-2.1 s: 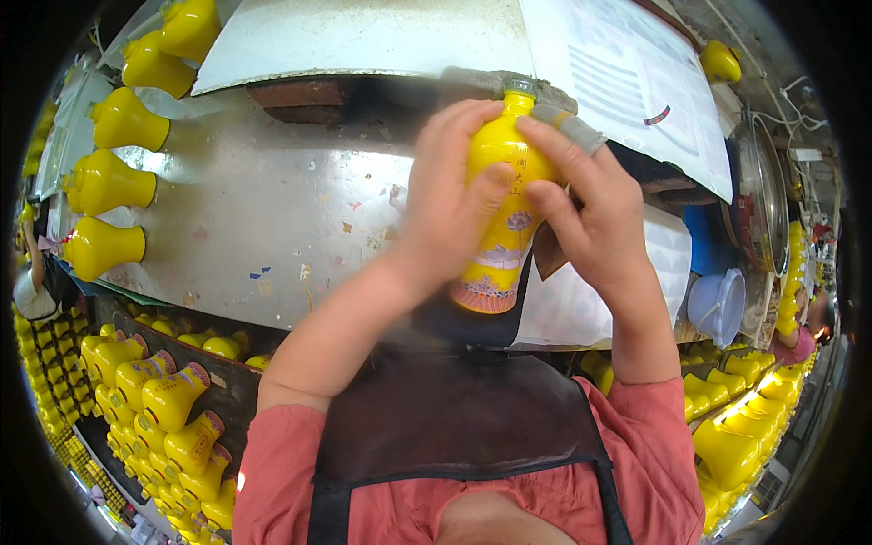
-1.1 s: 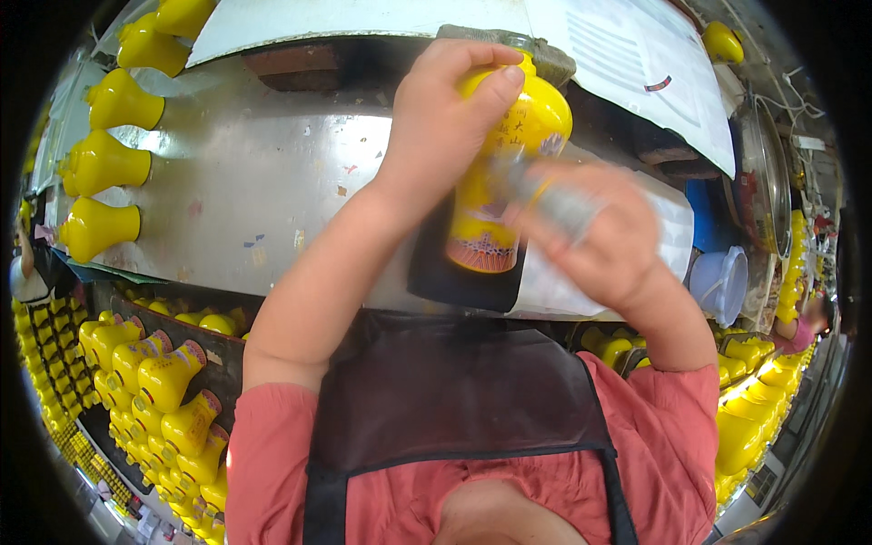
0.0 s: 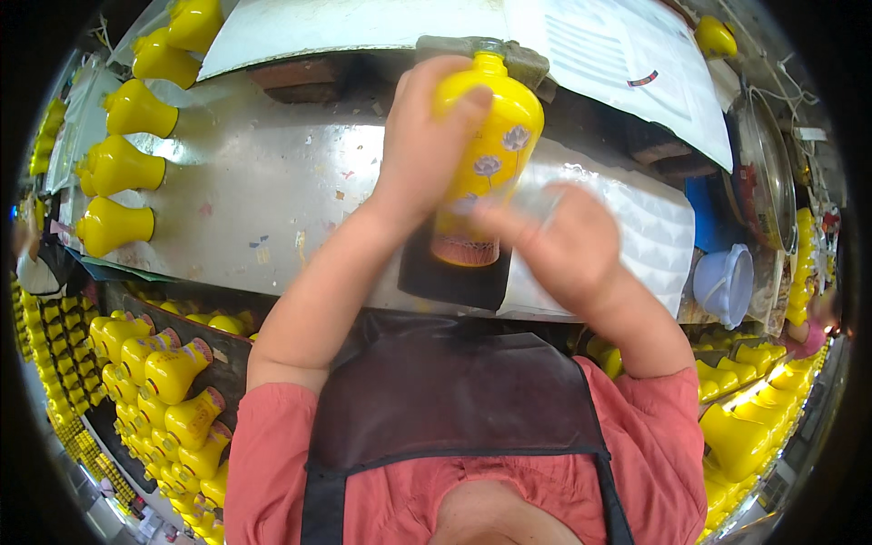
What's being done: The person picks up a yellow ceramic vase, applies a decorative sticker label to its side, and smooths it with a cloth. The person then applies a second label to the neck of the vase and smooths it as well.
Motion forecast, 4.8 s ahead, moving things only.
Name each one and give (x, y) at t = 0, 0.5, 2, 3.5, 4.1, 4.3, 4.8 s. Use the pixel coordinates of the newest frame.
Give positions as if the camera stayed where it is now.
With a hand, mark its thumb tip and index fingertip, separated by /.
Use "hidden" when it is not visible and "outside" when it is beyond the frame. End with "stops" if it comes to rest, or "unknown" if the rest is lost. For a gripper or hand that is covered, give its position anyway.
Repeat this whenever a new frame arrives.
dark brown flat scraper: hidden (531, 108) (477, 205) hidden (534, 99) (554, 108) (520, 129)
left hand: (468, 92)/(463, 73) (440, 89)/(449, 65) (434, 90)/(454, 75) (456, 60)/(463, 65) (491, 105)/(479, 72) (484, 98)/(477, 73) (444, 86)/(456, 67)
right hand: (519, 218)/(500, 202) (543, 159)/(539, 126) (493, 233)/(496, 223) (464, 251)/(452, 245) (549, 91)/(549, 62) (554, 119)/(552, 99) (530, 181)/(521, 158)

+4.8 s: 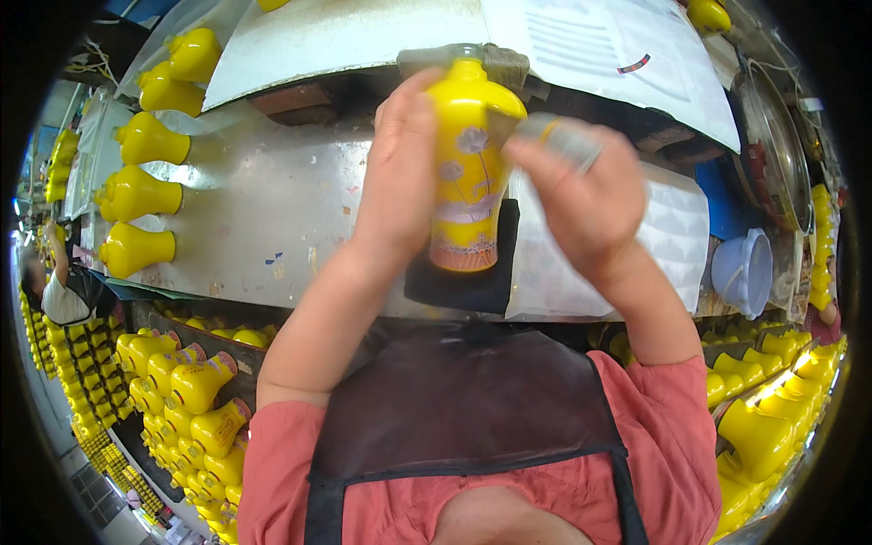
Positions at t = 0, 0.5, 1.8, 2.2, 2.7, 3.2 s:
dark brown flat scraper: (504, 132) (477, 233) (442, 247) (481, 214) (513, 227) (512, 203)
left hand: (426, 99)/(439, 77) (440, 146)/(397, 100) (477, 238)/(440, 157) (481, 242)/(446, 163) (487, 247)/(437, 157) (483, 238)/(411, 135)
right hand: (522, 182)/(506, 161) (510, 209)/(512, 194) (481, 242)/(469, 245) (506, 217)/(487, 204) (523, 234)/(513, 221) (516, 204)/(521, 177)

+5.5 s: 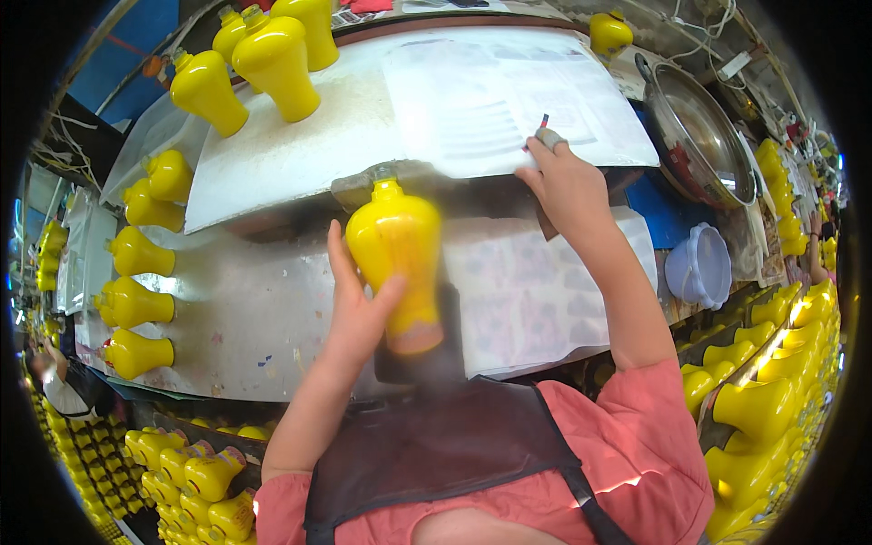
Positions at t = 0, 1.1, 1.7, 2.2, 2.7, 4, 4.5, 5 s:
yellow vase with floral decals: (399, 262) (388, 260) (388, 260) (388, 260) (388, 260) (388, 260) (402, 291) (410, 312)
dark brown flat scraper: (546, 221) (562, 241) (494, 336) (507, 364) (497, 366) (476, 256) (480, 317) (480, 331)
narrow patterned decal strip: (544, 124) (531, 173) (447, 265) (423, 315) (402, 312) (395, 196) (406, 244) (421, 263)
left hand: (398, 272)/(339, 223) (456, 258)/(464, 234) (424, 262)/(432, 255) (393, 300)/(403, 297) (365, 306)/(350, 275) (379, 197)/(374, 201) (380, 238)/(376, 239) (389, 256)/(382, 257)
right hand: (527, 166)/(531, 140) (560, 156)/(518, 170) (450, 257)/(448, 247) (452, 273)/(441, 284) (425, 284)/(424, 289) (430, 188)/(429, 201) (448, 234)/(450, 240) (454, 247)/(457, 252)

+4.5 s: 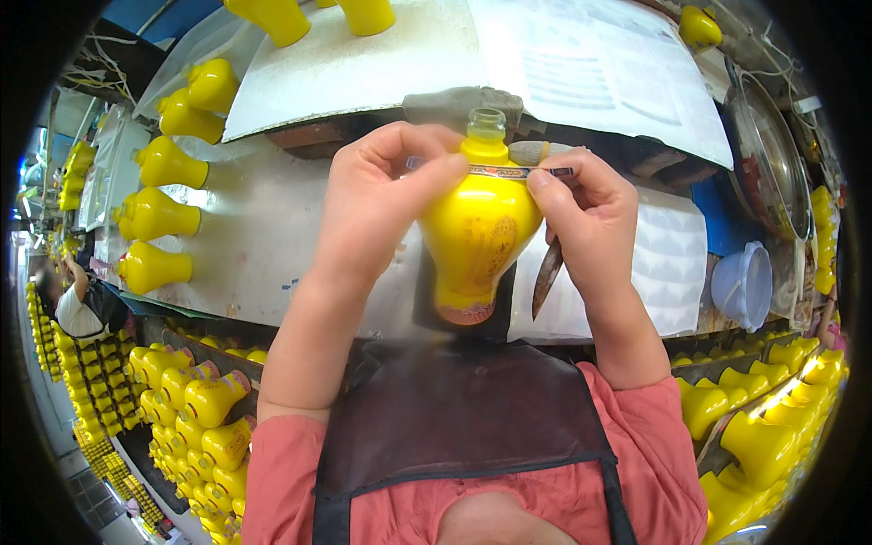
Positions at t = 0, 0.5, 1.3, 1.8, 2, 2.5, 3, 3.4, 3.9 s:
yellow vase with floral decals: (476, 225) (482, 250) (486, 255) (489, 257) (490, 257) (484, 258) (480, 263) stops
dark brown flat scraper: (548, 272) (545, 288) (553, 293) (561, 285) (587, 269) (580, 282) (578, 285) (574, 296) (578, 296)
narrow patterned decal strip: (493, 170) (509, 186) (504, 204) (498, 211) (502, 212) (495, 213) (493, 218) (485, 221) (499, 218)
left hand: (457, 161)/(450, 162) (468, 182)/(458, 182) (468, 200)/(458, 200) (467, 207)/(457, 205) (465, 205)/(457, 204) (464, 206)/(455, 206) (463, 207)/(456, 193) (456, 208)/(452, 165) (473, 188)/(475, 149)
right hand: (531, 174)/(531, 181) (537, 188)/(539, 195) (535, 192)/(536, 198) (532, 181)/(524, 169) (548, 170)/(526, 136) (512, 206)/(504, 177) (515, 202)/(499, 181) (508, 230)/(499, 184) (519, 227)/(510, 181)

